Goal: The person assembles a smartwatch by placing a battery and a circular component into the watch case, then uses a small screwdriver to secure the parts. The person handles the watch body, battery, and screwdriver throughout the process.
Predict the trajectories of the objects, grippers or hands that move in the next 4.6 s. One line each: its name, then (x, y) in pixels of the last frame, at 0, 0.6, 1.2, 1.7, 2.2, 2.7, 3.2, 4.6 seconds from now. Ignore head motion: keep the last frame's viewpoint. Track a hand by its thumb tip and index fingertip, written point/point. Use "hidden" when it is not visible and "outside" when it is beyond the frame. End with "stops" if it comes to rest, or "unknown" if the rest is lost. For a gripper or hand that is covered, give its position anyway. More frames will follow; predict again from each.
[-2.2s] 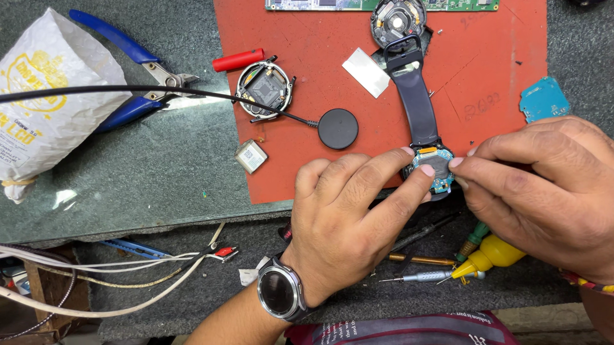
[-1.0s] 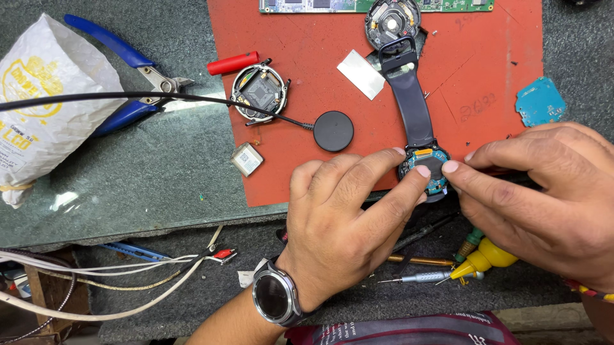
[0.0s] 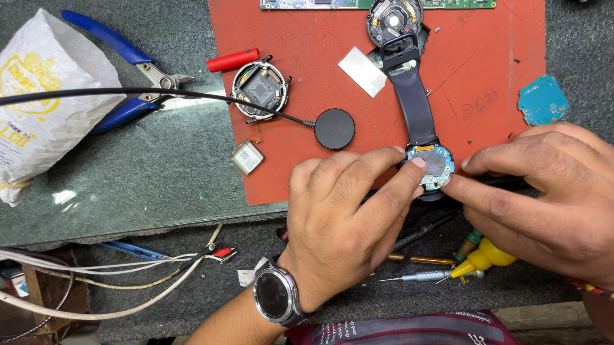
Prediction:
left hand: (410, 195)/(421, 161) (401, 199)/(418, 166) (409, 196)/(428, 169) (409, 199)/(427, 172) (408, 199)/(424, 171) (407, 200)/(423, 170) (407, 199)/(418, 173) (419, 207)/(420, 169)
right hand: (470, 203)/(451, 184) (475, 198)/(454, 181) (474, 198)/(453, 181) (473, 198)/(454, 182) (472, 198)/(455, 184) (473, 196)/(454, 183) (472, 190)/(453, 177) (455, 184)/(443, 162)

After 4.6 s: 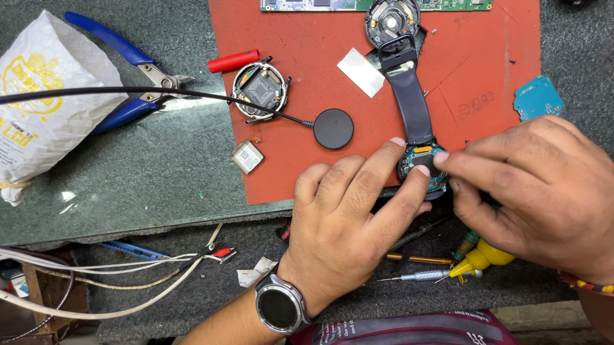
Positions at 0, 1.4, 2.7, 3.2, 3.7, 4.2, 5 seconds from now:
right hand: (454, 183)/(443, 160) (458, 174)/(432, 151) (458, 176)/(438, 153) (465, 172)/(461, 154) (473, 168)/(454, 155) (468, 167)/(454, 156) (473, 175)/(458, 176)

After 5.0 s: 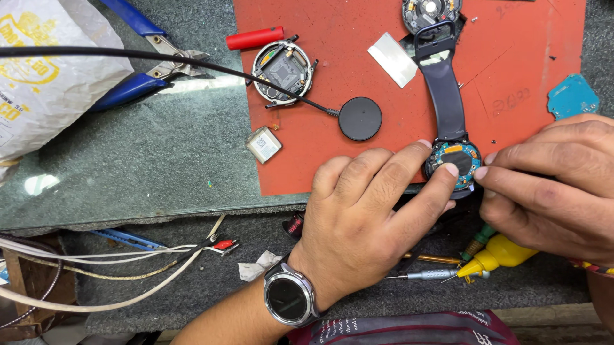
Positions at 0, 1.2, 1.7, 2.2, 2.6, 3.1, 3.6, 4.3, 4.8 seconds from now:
open smartwatch with dark strap and blue circuit board: (454, 166) (452, 177) (429, 174) (474, 168) (451, 174) stops
left hand: (444, 205)/(451, 166) (437, 214)/(446, 183) (414, 197)/(443, 181) (441, 215)/(454, 184) (434, 214)/(444, 182) (430, 212)/(446, 180) stops

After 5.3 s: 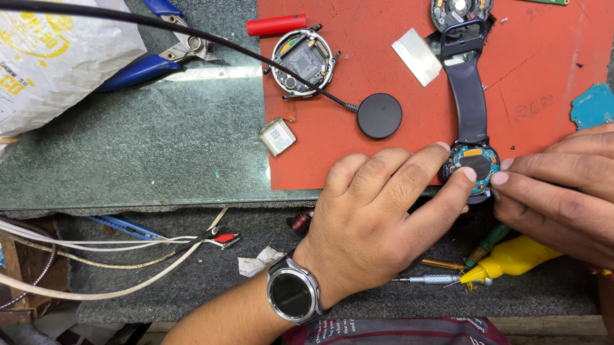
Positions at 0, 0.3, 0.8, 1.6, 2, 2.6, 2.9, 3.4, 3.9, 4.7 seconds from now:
open smartwatch with dark strap and blue circuit board: (472, 169) (472, 169) (470, 169) (480, 167) (472, 171) (478, 173) (481, 171) (484, 168) (486, 169) (488, 182)
left hand: (446, 203)/(469, 171) (447, 205)/(469, 172) (446, 204)/(467, 170) (449, 206)/(469, 176) (448, 211)/(469, 180) (458, 216)/(461, 169) (463, 214)/(467, 164) (468, 207)/(471, 159) (469, 202)/(476, 159) (462, 220)/(477, 178)
right hand: (499, 187)/(496, 183) (499, 186)/(500, 180) (494, 198)/(492, 186) (506, 177)/(510, 172) (500, 183)/(496, 171) (501, 188)/(495, 177) (502, 186)/(498, 175) (503, 188)/(503, 173) (506, 193)/(503, 175) (505, 195)/(500, 182)

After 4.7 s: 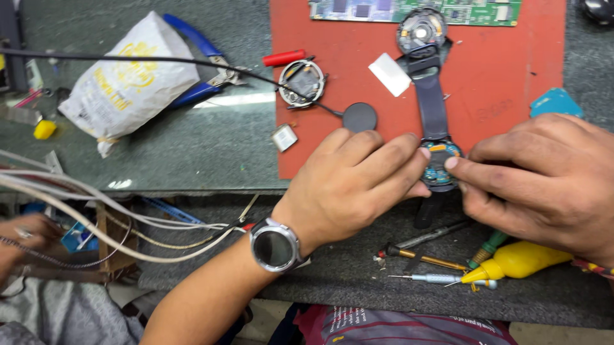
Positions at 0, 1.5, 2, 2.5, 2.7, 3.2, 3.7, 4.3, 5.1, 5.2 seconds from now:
open smartwatch with dark strap and blue circuit board: (440, 164) hidden hidden (424, 155) (439, 153) (438, 149) (442, 152) (442, 153) (445, 163) (444, 164)
left hand: (417, 192)/(419, 155) (402, 189)/(393, 181) (409, 195)/(387, 190) (397, 197)/(412, 165) (401, 193)/(414, 161) (411, 179)/(434, 156) (420, 183)/(441, 156) stops

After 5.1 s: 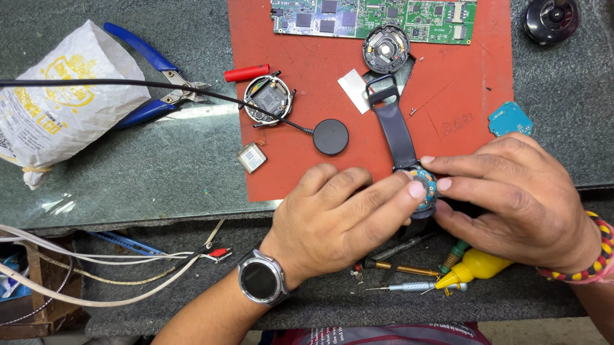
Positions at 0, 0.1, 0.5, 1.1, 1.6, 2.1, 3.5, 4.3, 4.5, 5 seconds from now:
gold screwdriver with black cap: (407, 269) (407, 269) (407, 269) (407, 269) (407, 269) (407, 269) (407, 269) (407, 269) (426, 281) (486, 318)
left hand: (386, 208)/(413, 183) (390, 209)/(414, 183) (404, 202)/(406, 160) (405, 204)/(405, 157) (402, 206)/(400, 175) (396, 216)/(410, 197) (391, 211)/(412, 190) (398, 220)/(409, 193) (411, 223)/(410, 192) (412, 216)/(411, 188)
right hand: (433, 203)/(445, 179) (434, 205)/(438, 183) (447, 200)/(441, 176) (461, 184)/(469, 141) (437, 208)/(463, 176) (440, 234)/(458, 208) (476, 198)/(481, 177) (412, 284)/(410, 264) (415, 287)/(409, 271) (512, 321)/(483, 295)

